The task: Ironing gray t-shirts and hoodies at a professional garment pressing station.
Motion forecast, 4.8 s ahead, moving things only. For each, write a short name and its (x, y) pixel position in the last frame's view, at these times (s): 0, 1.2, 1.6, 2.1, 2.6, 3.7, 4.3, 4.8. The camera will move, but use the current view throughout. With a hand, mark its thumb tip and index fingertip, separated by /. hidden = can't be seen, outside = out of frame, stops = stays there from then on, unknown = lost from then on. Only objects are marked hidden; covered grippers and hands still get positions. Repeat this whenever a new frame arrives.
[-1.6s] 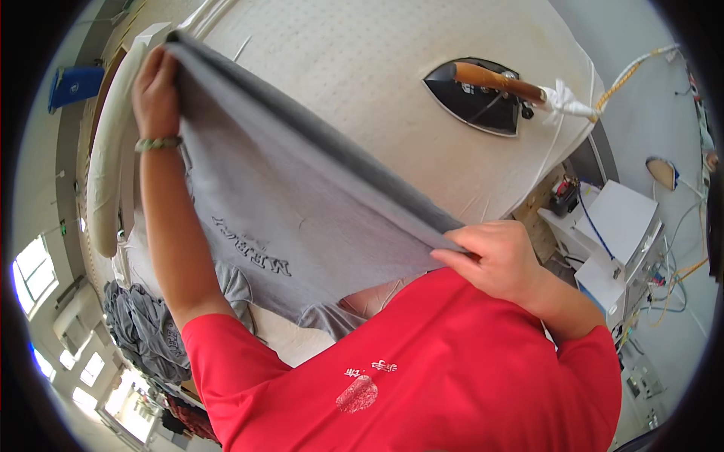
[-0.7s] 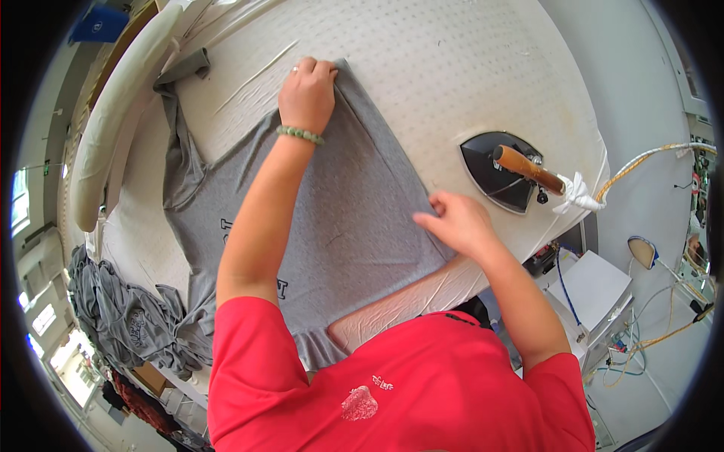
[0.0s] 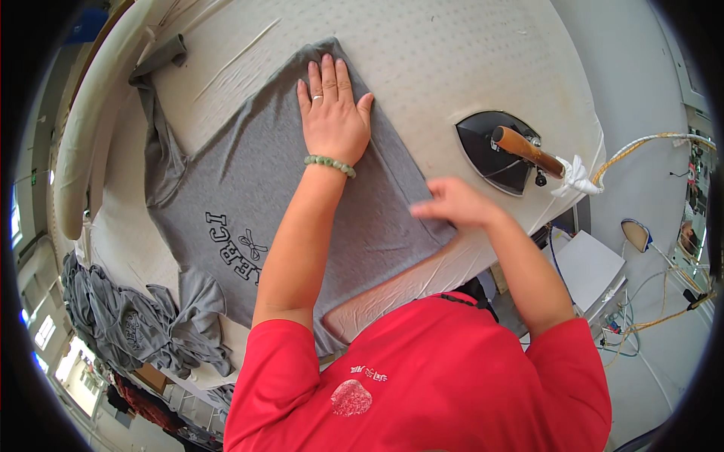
gray MERCI long-sleeve top: (283, 192) (300, 208) (289, 194) (290, 200) (288, 198) (288, 209) (293, 217) (296, 222)
left hand: (370, 95)/(338, 62) (440, 214)/(420, 172) (414, 223)/(398, 178) (223, 108)/(216, 107) (204, 124)/(191, 133) (442, 209)/(424, 173) (449, 209)/(431, 175) (316, 335)/(302, 330)
right hand: (409, 206)/(418, 208) (441, 216)/(445, 197) (389, 139)/(378, 119) (340, 71)/(322, 56) (324, 84)/(315, 57) (432, 182)/(437, 157) (336, 107)/(343, 70) (412, 227)/(410, 186)

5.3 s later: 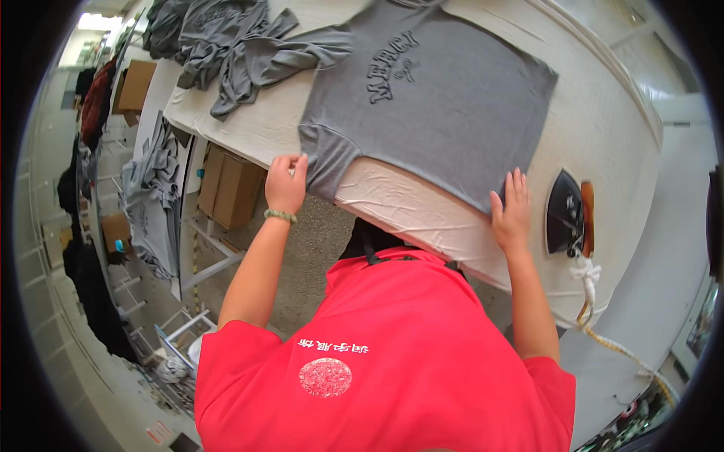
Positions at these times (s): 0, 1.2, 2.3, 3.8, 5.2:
gray MERCI long-sleeve top: (441, 96) (395, 83) (423, 85) (429, 90) (430, 78)
left hand: (310, 161)/(301, 160) (315, 130)/(314, 137) (318, 133)/(323, 125) (295, 180)/(291, 179) (308, 91)/(307, 82)
right hand: (493, 194)/(510, 173) (346, 75)/(347, 75) (381, 158)/(383, 151) (317, 124)/(312, 100) (316, 131)/(310, 104)

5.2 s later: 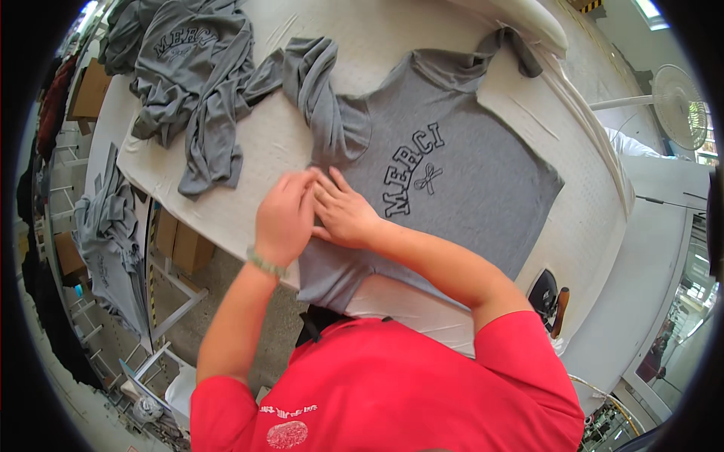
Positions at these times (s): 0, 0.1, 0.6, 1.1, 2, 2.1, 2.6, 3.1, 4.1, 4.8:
gray MERCI long-sleeve top: (452, 192) (454, 177) (448, 186) stops
left hand: (313, 196)/(312, 182) (349, 113)/(360, 99) (366, 96)/(360, 101) (353, 100)/(348, 94) (350, 95)/(349, 88) (357, 87)/(360, 80) (345, 91)/(399, 61) (344, 90)/(395, 61) (465, 98)/(463, 93) (409, 114)/(420, 82)
right hand: (313, 229)/(305, 193) (341, 210)/(326, 193) (408, 63)/(404, 60) (409, 60)/(407, 56) (405, 56)/(405, 53) (403, 55)/(405, 52) (479, 56)/(476, 49) (430, 131)/(440, 97) (545, 174)/(548, 174) (500, 166)/(521, 146)

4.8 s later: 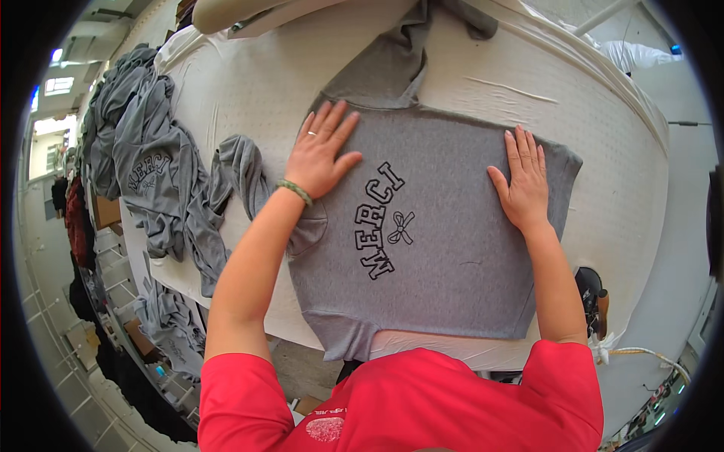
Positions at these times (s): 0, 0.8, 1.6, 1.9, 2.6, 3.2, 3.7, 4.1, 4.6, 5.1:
gray MERCI long-sleeve top: (430, 226) (447, 230) (443, 227) (454, 225) (471, 213) (472, 212) (465, 218) (454, 222) stops
left hand: (363, 156)/(359, 114) (336, 103)/(335, 104) (299, 138)/(291, 139) (296, 152)/(292, 155) (304, 163)/(300, 164) (300, 163)/(296, 164) (301, 152)/(335, 96) (297, 155)/(330, 100) (298, 148)/(330, 99) (301, 148)/(335, 92)
right hand: (493, 167)/(510, 132) (396, 106)/(402, 108) (335, 87)/(337, 86) (338, 88)/(338, 84) (339, 82)/(338, 82) (341, 84)/(336, 79) (345, 82)/(340, 75) (363, 77)/(361, 63) (345, 97)/(353, 92) (399, 173)/(391, 157)

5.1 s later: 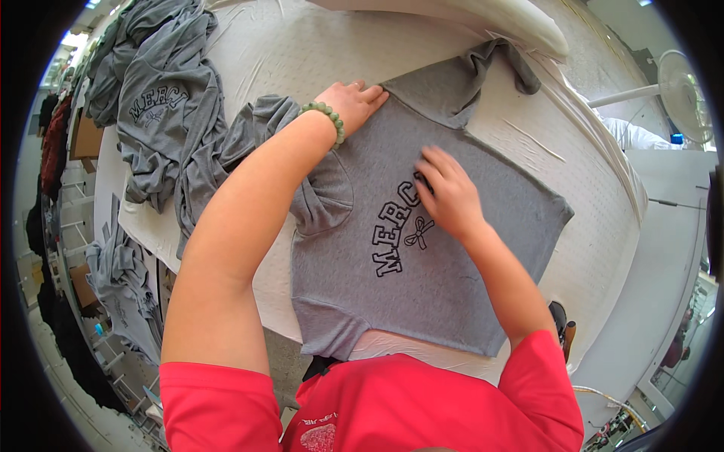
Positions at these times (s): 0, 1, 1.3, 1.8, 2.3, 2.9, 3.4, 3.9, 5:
gray MERCI long-sleeve top: (441, 243) (451, 241) (458, 239) (453, 241) (453, 241) (461, 220) (463, 231) (445, 239) (457, 241)
steam iron with wooden handle: (560, 325) (489, 187) (403, 112) (350, 146) (439, 232) (301, 258) (307, 291) (427, 336) (494, 345)
left hand: (333, 132)/(384, 92) (342, 125)/(371, 103) (347, 127)/(356, 120) (301, 241)/(300, 226) (312, 269)/(308, 227) (328, 340)/(315, 327) (307, 337)/(309, 338) (280, 321)/(278, 321) (517, 270)/(535, 246)
right hand: (425, 183)/(424, 167) (500, 179)/(513, 176) (409, 94)/(433, 107) (350, 131)/(367, 124) (449, 222)/(466, 220) (305, 243)/(327, 231) (316, 292)/(329, 274) (431, 337)/(443, 323) (490, 358)/(504, 344)

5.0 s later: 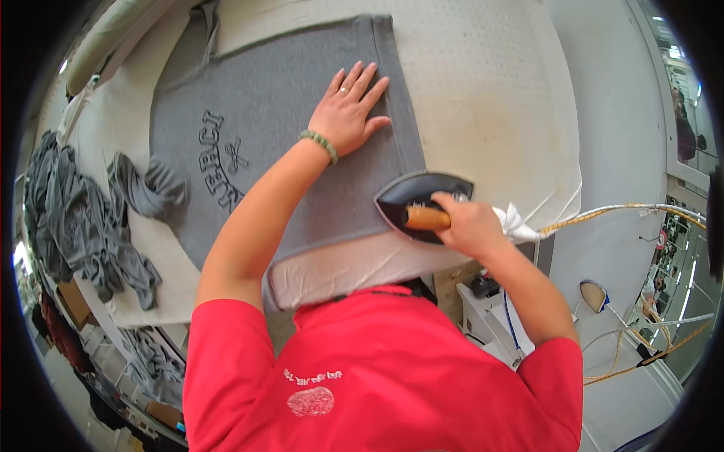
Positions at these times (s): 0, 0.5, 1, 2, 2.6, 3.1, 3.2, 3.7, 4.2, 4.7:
steam iron with wooden handle: (423, 208) (392, 49) (280, 40) (409, 63) (427, 147) (461, 182) (476, 168) (493, 148) (503, 141) (434, 127)
left hand: (385, 115)/(385, 79) (344, 37)/(348, 21) (213, 47)/(215, 42) (416, 225)/(422, 177) (477, 327)/(485, 318) outside outside outside outside (155, 176)/(154, 164)
right hand: (435, 224)/(437, 199) (401, 47)/(412, 40) (274, 39)/(291, 32) (409, 45)/(427, 63) (429, 137)/(442, 138) (465, 171)/(474, 160) (482, 156)/(490, 150) (502, 137)/(512, 130) (513, 134)/(527, 120) (438, 115)/(459, 118)

